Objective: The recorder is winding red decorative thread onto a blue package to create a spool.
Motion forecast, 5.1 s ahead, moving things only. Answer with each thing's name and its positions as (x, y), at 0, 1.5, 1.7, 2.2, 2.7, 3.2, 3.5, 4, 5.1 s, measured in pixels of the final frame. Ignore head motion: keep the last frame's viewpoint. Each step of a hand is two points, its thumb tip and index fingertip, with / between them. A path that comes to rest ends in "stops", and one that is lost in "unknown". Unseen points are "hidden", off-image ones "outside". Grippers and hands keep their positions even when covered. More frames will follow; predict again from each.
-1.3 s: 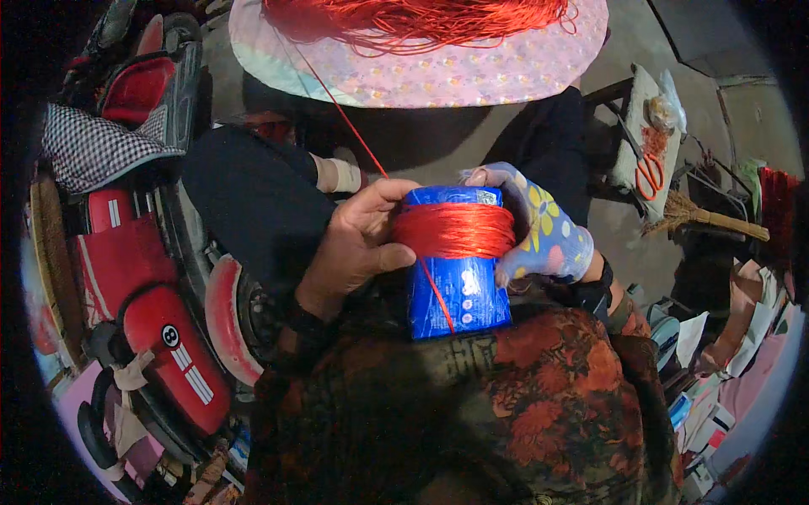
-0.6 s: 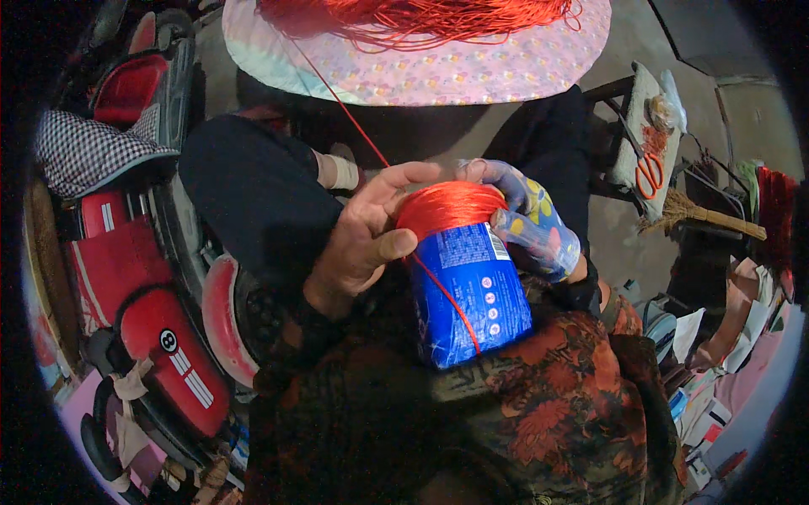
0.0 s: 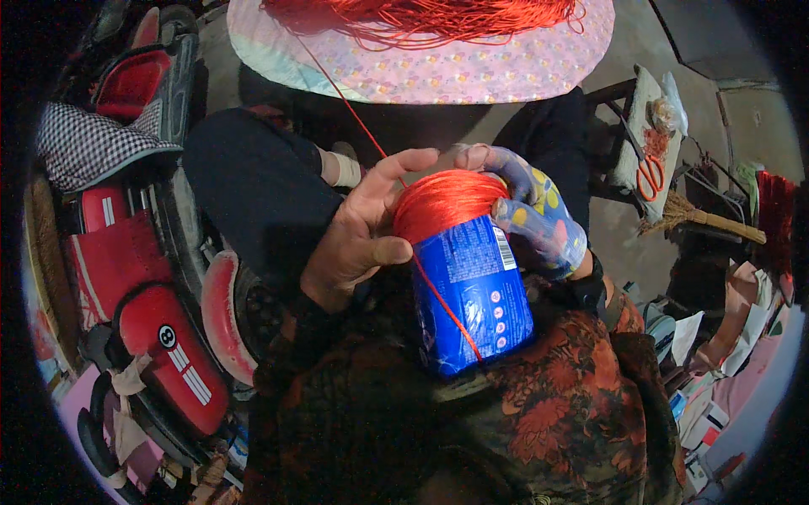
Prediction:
blue plastic package: (468, 288) (421, 211) (342, 246) (359, 292) stops
small coil of red thread: (449, 202) (510, 137) (551, 122) (466, 184) (458, 195) (467, 179) (469, 164) (414, 160) (369, 145)
left hand: (418, 259)/(430, 152) (397, 216)/(400, 143) (325, 265)/(337, 171) (385, 250)/(379, 225) (464, 220)/(462, 130) (457, 193)/(456, 123) (477, 207)/(462, 97) (458, 179)/(427, 103) (403, 147)/(394, 149)
right hand: (495, 212)/(464, 159) (551, 122)/(524, 86) (579, 108)/(563, 78) (470, 204)/(455, 157) (466, 219)/(450, 159) (498, 181)/(506, 155) (492, 184)/(478, 154) (420, 167)/(414, 135) outside

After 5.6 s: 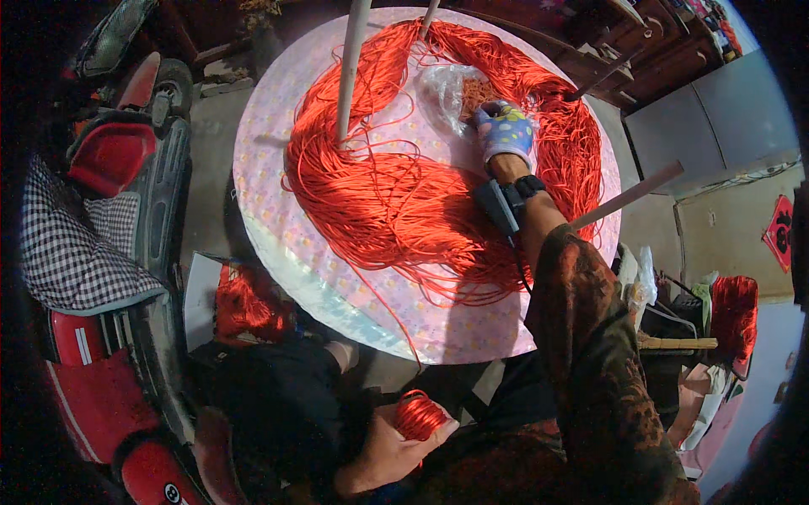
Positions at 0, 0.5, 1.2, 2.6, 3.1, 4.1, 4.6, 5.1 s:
small coil of red thread: (418, 418) (423, 419) (427, 420) (466, 450) (479, 435) (477, 424) (502, 438) (492, 427)
thin rubber band: hidden hidden hidden (520, 431) (516, 425) (503, 424) (530, 419) (504, 422)
left hand: (453, 427)/(441, 422) (457, 428)/(446, 423) (461, 427)/(450, 425) (504, 437)/(494, 427) (513, 427)/(504, 421) (505, 424)/(495, 416) (520, 443)/(505, 441) (515, 427)/(508, 419)
right hand: (478, 111)/(484, 109) (498, 106)/(499, 91) (507, 97)/(510, 93) (528, 433)/(527, 409) (524, 424)/(519, 409) (513, 439)/(516, 415) (529, 397)/(522, 387) (520, 427)/(522, 409)

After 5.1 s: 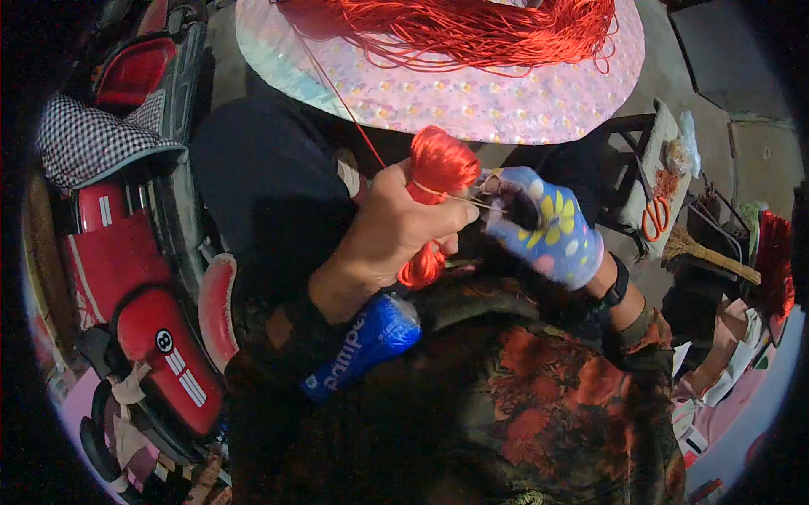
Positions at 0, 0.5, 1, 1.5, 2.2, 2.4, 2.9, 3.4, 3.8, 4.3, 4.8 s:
small coil of red thread: (435, 196) (435, 188) (442, 196) (443, 195) (452, 200) (457, 193) (467, 205) (426, 182) (395, 179) (351, 216) (340, 207)
orange-handled scissors: (651, 210) (651, 210) (651, 210) (651, 210) (651, 210) (651, 210) (651, 210) (649, 205) (653, 222) (521, 243) (457, 215)
thin rubber band: (458, 198) (478, 186) (442, 189) (469, 181) (464, 171) (458, 170) hidden hidden hidden hidden hidden
left hand: (469, 202)/(462, 193) (470, 183)/(464, 192) (470, 207)/(464, 184) (469, 172)/(466, 181) (479, 203)/(480, 177) (483, 201)/(482, 169) (472, 222)/(471, 188) (434, 183)/(428, 145) (370, 149)/(402, 130) (316, 177)/(321, 198) (321, 172)/(323, 194)
right hand: (489, 224)/(486, 186) (548, 179)/(533, 174) (489, 230)/(471, 209) (539, 204)/(530, 193) (499, 211)/(485, 153) (496, 245)/(508, 147) (590, 158)/(597, 141) (646, 208)/(653, 202) (654, 219)/(664, 209) (524, 277)/(499, 248) (482, 248)/(442, 233)

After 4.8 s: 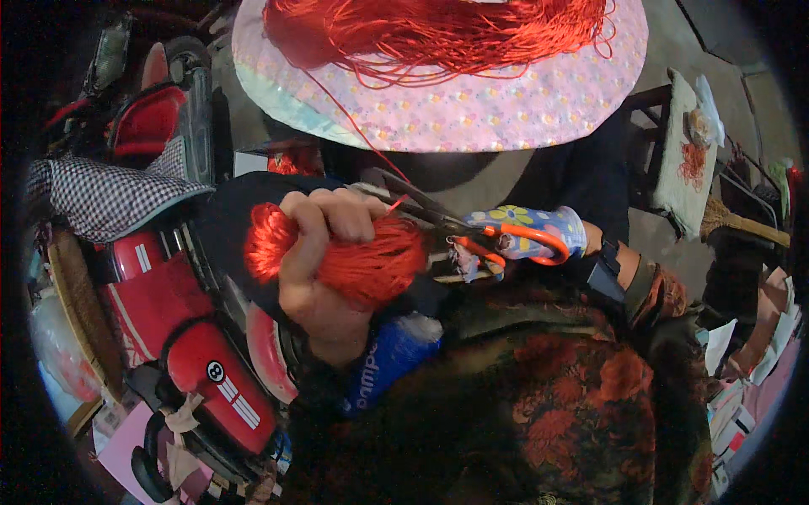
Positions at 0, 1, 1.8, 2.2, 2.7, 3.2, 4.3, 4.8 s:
blue plastic package: (392, 357) (392, 357) (392, 357) (392, 357) (392, 357) (392, 357) (392, 357) (370, 343)
small coil of red thread: (339, 252) (386, 251) (376, 245) (417, 255) (354, 240) (210, 240) (252, 240) (252, 240)
orange-handled scissors: (470, 230) (488, 237) (677, 170) (679, 177) (682, 186) stops
left hand: (313, 225)/(322, 241) (414, 256)/(413, 227) (436, 235)/(424, 233) (461, 273)/(445, 263) (296, 255)/(308, 263) (170, 242)/(180, 230) (292, 393)/(287, 390) (345, 392)/(296, 341)
right hand: (503, 257)/(462, 245) (526, 264)/(484, 275) (677, 189)/(688, 176) (647, 158)/(657, 126) (429, 227)/(394, 213) (491, 207)/(481, 195) (430, 333)/(404, 309) (432, 346)/(425, 334)

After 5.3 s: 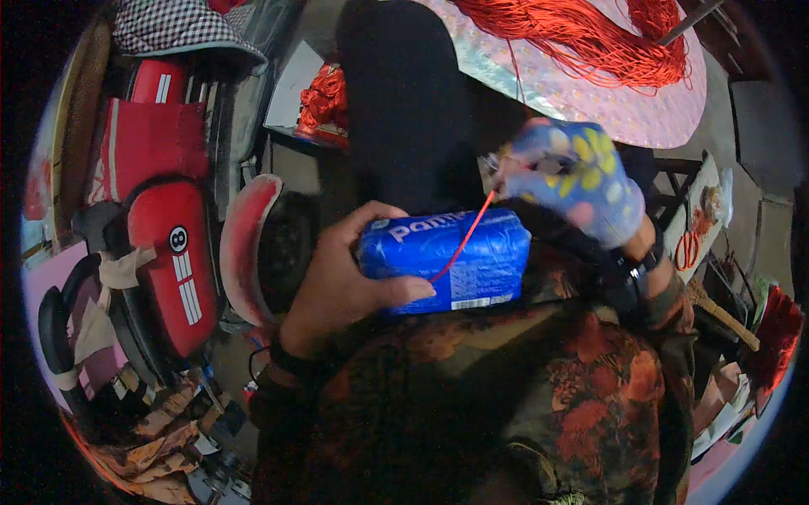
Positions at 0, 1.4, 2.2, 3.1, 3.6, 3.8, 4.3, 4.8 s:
blue plastic package: (445, 261) (465, 151) (498, 116) (471, 132) (509, 189) (500, 149) (493, 104) (388, 166)
round pink turntable with pegs: (582, 61) (582, 61) (644, 9) (633, 11) (643, 18) (642, 21) (631, 17) (631, 17)
large hank of red thread: (582, 38) (582, 38) (620, 29) (600, 28) (592, 21) (596, 29) (599, 33) (594, 41)
left hand: (427, 291)/(405, 224) (466, 168)/(446, 132) (509, 141)/(480, 94) (474, 152)/(489, 82) (516, 188)/(517, 130) (506, 173)/(488, 129) (476, 104)/(467, 88) (465, 159)/(495, 102)
right hand: (511, 205)/(505, 185) (525, 217)/(520, 209) (563, 217)/(562, 205) (573, 168)/(568, 162) (569, 180)/(559, 178) (561, 228)/(558, 216) (558, 215)/(556, 205) (586, 180)/(575, 175)

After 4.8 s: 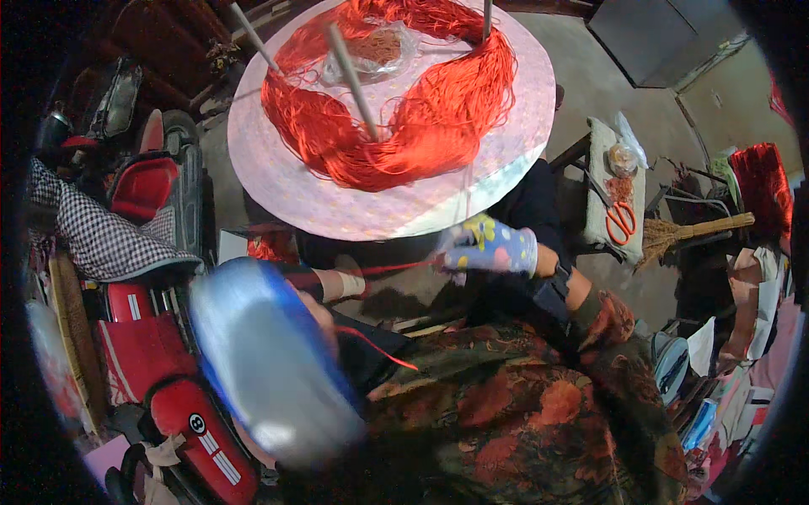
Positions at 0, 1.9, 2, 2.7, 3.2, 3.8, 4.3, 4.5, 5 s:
blue plastic package: (272, 360) (405, 356) (398, 365) (365, 386) (399, 335) (375, 385) (413, 348) (342, 257) (326, 259)
large hank of red thread: (392, 145) (396, 135) (394, 137) (376, 138) (396, 138) (396, 148) (393, 131) stops
left hand: (297, 347)/(312, 287) (372, 349)/(374, 313) (364, 356)/(374, 319) (345, 347)/(357, 286) (368, 337)/(362, 286) (355, 349)/(356, 300) (376, 365)/(383, 305) (307, 291)/(306, 250) (293, 298)/(303, 259)
right hand: (441, 272)/(435, 269) (434, 272)/(429, 254) (434, 255)/(428, 237) (436, 244)/(431, 236) (426, 258)/(418, 256) (435, 264)/(431, 261) (423, 266)/(420, 261) (433, 319)/(431, 314) (422, 302)/(419, 295)

